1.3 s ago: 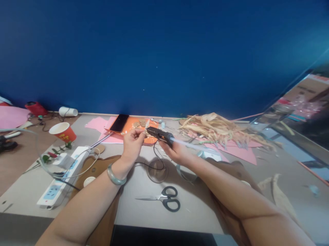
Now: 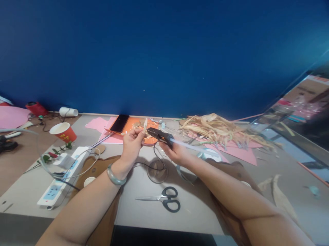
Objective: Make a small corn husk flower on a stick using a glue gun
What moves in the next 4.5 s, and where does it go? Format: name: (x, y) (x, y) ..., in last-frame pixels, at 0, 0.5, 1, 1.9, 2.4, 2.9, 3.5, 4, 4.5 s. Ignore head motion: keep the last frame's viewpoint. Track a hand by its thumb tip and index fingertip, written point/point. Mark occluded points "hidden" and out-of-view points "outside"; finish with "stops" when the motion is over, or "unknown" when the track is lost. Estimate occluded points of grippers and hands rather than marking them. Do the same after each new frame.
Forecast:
black hot glue gun: (161, 136) (161, 136) (162, 135) (171, 128) (168, 135) (164, 138) (162, 137) (163, 140) (163, 140)
corn husk flower on a stick: (144, 127) (145, 127) (145, 127) (143, 125) (139, 123) (139, 122) (142, 124) (144, 125) (145, 125)
right hand: (160, 142)/(160, 144) (160, 142)/(159, 143) (160, 141)/(159, 142) (167, 134)/(166, 135) (173, 139)/(172, 134) (169, 142)/(167, 137) (165, 145)/(165, 137) (161, 173)/(161, 176) (163, 174)/(165, 177)

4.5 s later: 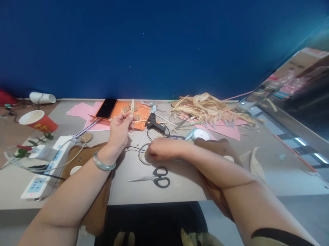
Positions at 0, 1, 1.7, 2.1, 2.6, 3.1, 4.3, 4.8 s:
corn husk flower on a stick: (133, 107) (138, 111) (139, 113) (139, 114) (142, 116) (147, 119) stops
left hand: (134, 114)/(132, 115) (140, 117)/(138, 121) (143, 118)/(141, 123) (143, 119)/(142, 123) (146, 120)/(143, 123) (149, 123)/(146, 126) stops
right hand: (155, 155)/(157, 158) (150, 118)/(150, 118) (150, 117)/(152, 117) (146, 123)/(148, 125) (150, 118)/(152, 122) (150, 117)/(153, 122) (149, 119)/(151, 123) (149, 118)/(150, 124)

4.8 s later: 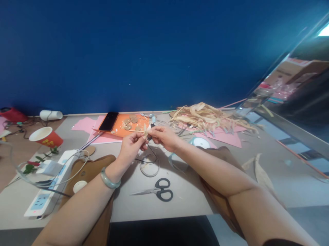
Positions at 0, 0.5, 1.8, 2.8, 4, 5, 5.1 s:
black hot glue gun: (151, 135) (151, 135) (149, 128) (149, 127) stops
corn husk flower on a stick: (146, 131) (137, 126) (132, 121) stops
small corn husk petal: (149, 128) (139, 123) (134, 118) stops
left hand: (149, 135)/(146, 138) (138, 129)/(136, 132) (133, 126)/(132, 127) stops
right hand: (147, 131)/(149, 136) (159, 133)/(161, 131) (152, 136)/(154, 138) stops

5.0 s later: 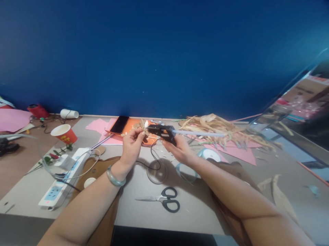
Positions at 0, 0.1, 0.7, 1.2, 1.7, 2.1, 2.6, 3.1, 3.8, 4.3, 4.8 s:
black hot glue gun: (162, 131) (162, 131) (162, 133) (162, 133) (161, 132) (165, 130) (173, 128) (170, 130) (169, 130) stops
corn husk flower on a stick: (144, 126) (145, 126) (144, 126) (143, 126) (144, 127) (144, 126) (158, 136) (160, 138) (160, 138) stops
small corn husk petal: (147, 124) (148, 124) (145, 125) (145, 125) (146, 125) (145, 123) (161, 133) (164, 135) (163, 136) (163, 138) (164, 139)
left hand: (145, 131)/(145, 132) (145, 131)/(144, 132) (145, 131)/(144, 132) (145, 130)/(143, 132) (146, 131)/(144, 132) (144, 130)/(143, 132) (158, 141)/(156, 142) (160, 143)/(160, 147) stops

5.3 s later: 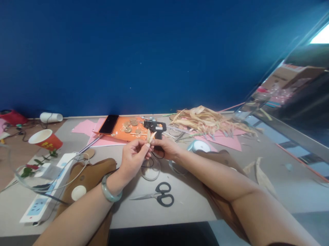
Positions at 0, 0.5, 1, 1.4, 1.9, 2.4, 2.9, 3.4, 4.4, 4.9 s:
black hot glue gun: (156, 128) (156, 128) (159, 125) (159, 128) (159, 128) (159, 127) (161, 126) (162, 126) (152, 130) (151, 134)
corn husk flower on a stick: (150, 138) (150, 138) (147, 135) (143, 132) (145, 132) (146, 131) (145, 131) (143, 132) (124, 121) (123, 121)
small corn husk petal: (153, 136) (153, 136) (150, 132) (145, 129) (146, 128) (147, 128) (146, 127) (143, 129) (123, 118) (122, 118)
left hand: (150, 143)/(150, 146) (151, 143)/(150, 146) (147, 139)/(147, 140) (146, 137)/(145, 138) (147, 138)/(148, 139) (145, 139)/(145, 138) (146, 139)/(145, 138) (147, 141)/(144, 140) (131, 127)/(128, 127) (130, 126)/(128, 126)
right hand: (149, 142)/(151, 142) (149, 142)/(150, 142) (148, 135)/(149, 138) (145, 142)/(149, 142) (145, 143)/(149, 145) (146, 144)/(150, 143) (148, 143)/(151, 142) (147, 142)/(152, 142) (156, 137)/(156, 130) (156, 140)/(155, 133)

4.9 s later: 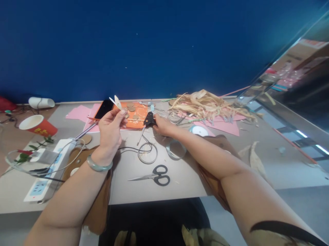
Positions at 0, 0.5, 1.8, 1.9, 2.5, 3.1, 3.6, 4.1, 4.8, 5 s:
corn husk flower on a stick: (117, 104) (128, 108) (141, 117) (143, 118) stops
small corn husk petal: (117, 100) (128, 104) (143, 114) stops
left hand: (126, 109)/(123, 110) (133, 114)/(132, 115) (144, 123)/(144, 125) (146, 124)/(145, 127) (147, 124)/(145, 126) (148, 124)/(145, 123) (148, 125)/(146, 123) (149, 126)/(146, 124) stops
right hand: (155, 126)/(153, 119) (149, 154)/(150, 157) (148, 117)/(151, 118) (148, 117)/(151, 118) (146, 119)/(150, 122) (149, 116)/(154, 121) (149, 117)/(155, 122) (148, 119)/(153, 124) stops

